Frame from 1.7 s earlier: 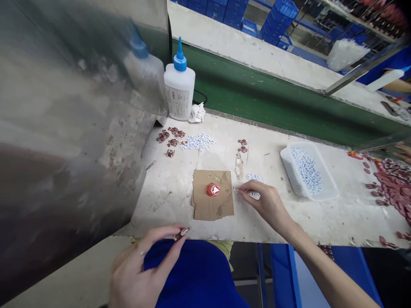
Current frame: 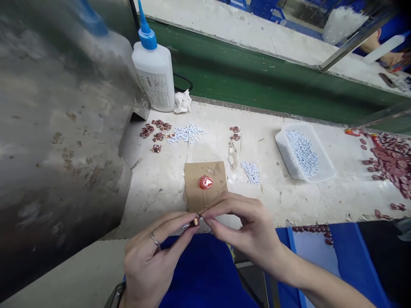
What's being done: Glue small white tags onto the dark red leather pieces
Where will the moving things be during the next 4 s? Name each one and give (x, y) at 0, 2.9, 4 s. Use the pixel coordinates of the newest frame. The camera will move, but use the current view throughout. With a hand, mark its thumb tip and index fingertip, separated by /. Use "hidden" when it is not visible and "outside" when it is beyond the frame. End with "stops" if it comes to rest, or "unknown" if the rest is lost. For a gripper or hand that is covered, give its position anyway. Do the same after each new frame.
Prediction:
dark red leather piece: (195, 222) (242, 140) (242, 140)
dark red leather piece: hidden (165, 237) (186, 208)
small white tag: hidden (232, 173) (210, 182)
left hand: (193, 226)/(196, 220) (167, 241)/(160, 228) (187, 211)/(188, 207)
right hand: (207, 222)/(201, 221) (238, 176)/(233, 177) (217, 183)/(211, 185)

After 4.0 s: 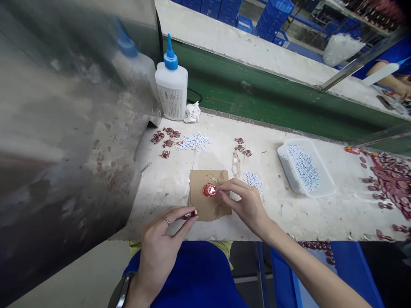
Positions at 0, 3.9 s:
dark red leather piece: (191, 214) (232, 146)
left hand: (193, 217)/(194, 212) (163, 249)/(160, 231)

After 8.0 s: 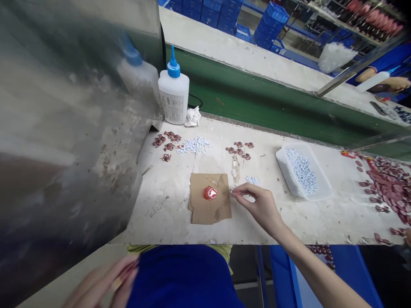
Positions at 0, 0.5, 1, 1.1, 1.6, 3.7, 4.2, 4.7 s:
dark red leather piece: hidden (190, 215) (199, 220) (199, 224) (200, 224) (250, 140) stops
small white tag: (231, 192) (215, 193) (219, 207) (213, 218) (210, 221) hidden hidden hidden
small white tag: hidden hidden hidden hidden hidden (234, 190) (235, 191) (215, 192)
right hand: (234, 193)/(234, 194) (223, 194)/(218, 196) (222, 209)/(221, 210) (218, 221)/(217, 222) (216, 228)/(210, 227) (242, 192)/(233, 193) (241, 192)/(236, 195) (221, 194)/(218, 196)

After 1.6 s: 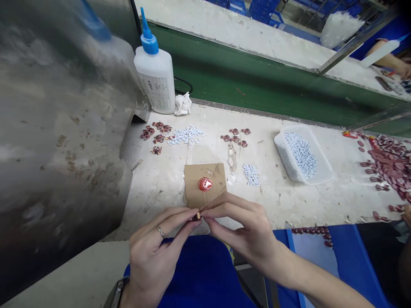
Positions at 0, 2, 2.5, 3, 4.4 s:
dark red leather piece: (196, 216) (245, 126) stops
dark red leather piece: hidden hidden hidden (170, 227) (183, 204)
small white tag: hidden (230, 179) (231, 180) (210, 183) (215, 196)
right hand: (209, 221)/(200, 221) (239, 181)/(229, 183) (237, 181)/(233, 184) (216, 185)/(213, 186) (219, 198)/(217, 199)

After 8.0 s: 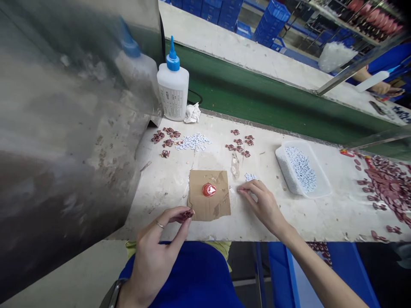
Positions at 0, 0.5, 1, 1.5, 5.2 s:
dark red leather piece: (186, 215) (180, 213) (187, 219) (185, 207) (245, 130)
small white tag: (237, 189) (214, 189) (214, 188) (220, 191) hidden
left hand: (187, 220)/(189, 213) (184, 218)/(183, 205) (186, 220)/(191, 211) (190, 209)/(193, 202) unknown
right hand: (241, 190)/(239, 192) (222, 191)/(218, 191) (221, 190)/(215, 191) (227, 192)/(222, 193) (249, 193)/(243, 192)

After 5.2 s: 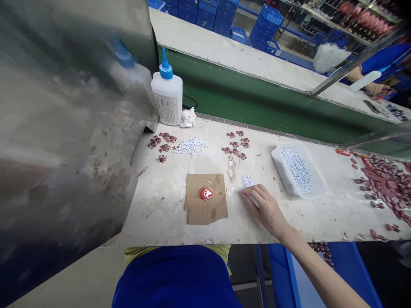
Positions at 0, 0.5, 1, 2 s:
dark red leather piece: hidden (181, 223) (179, 217) (200, 231)
small white tag: (240, 191) (212, 193) (211, 193) (216, 228)
right hand: (246, 196)/(240, 195) (220, 194)/(215, 194) (219, 193)/(212, 195) (221, 233)/(217, 232)

